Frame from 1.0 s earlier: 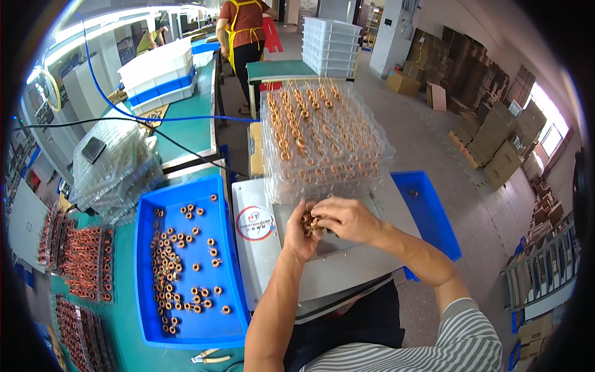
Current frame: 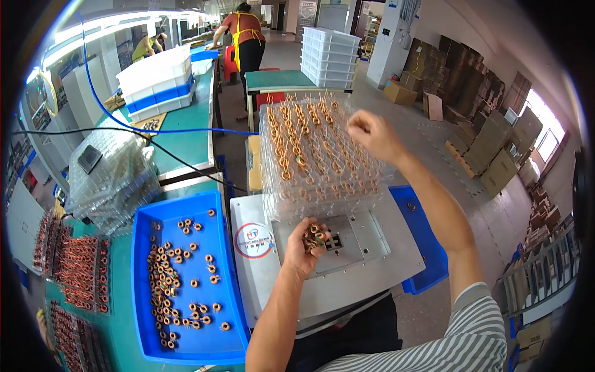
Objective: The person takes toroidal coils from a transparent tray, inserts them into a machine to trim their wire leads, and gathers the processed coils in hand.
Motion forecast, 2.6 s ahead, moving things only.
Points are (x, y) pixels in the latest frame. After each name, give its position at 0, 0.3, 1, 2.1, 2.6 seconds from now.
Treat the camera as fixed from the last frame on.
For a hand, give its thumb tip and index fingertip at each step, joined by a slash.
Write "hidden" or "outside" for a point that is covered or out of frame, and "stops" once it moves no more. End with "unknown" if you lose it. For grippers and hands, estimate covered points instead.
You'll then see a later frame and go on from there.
toroidal coil with wire leads: hidden (354, 224) (337, 234) (329, 236) (335, 237)
right hand: (352, 131)/(353, 130) (356, 227)/(354, 224) (346, 238)/(344, 237) (337, 242)/(327, 237) (340, 238)/(336, 234)

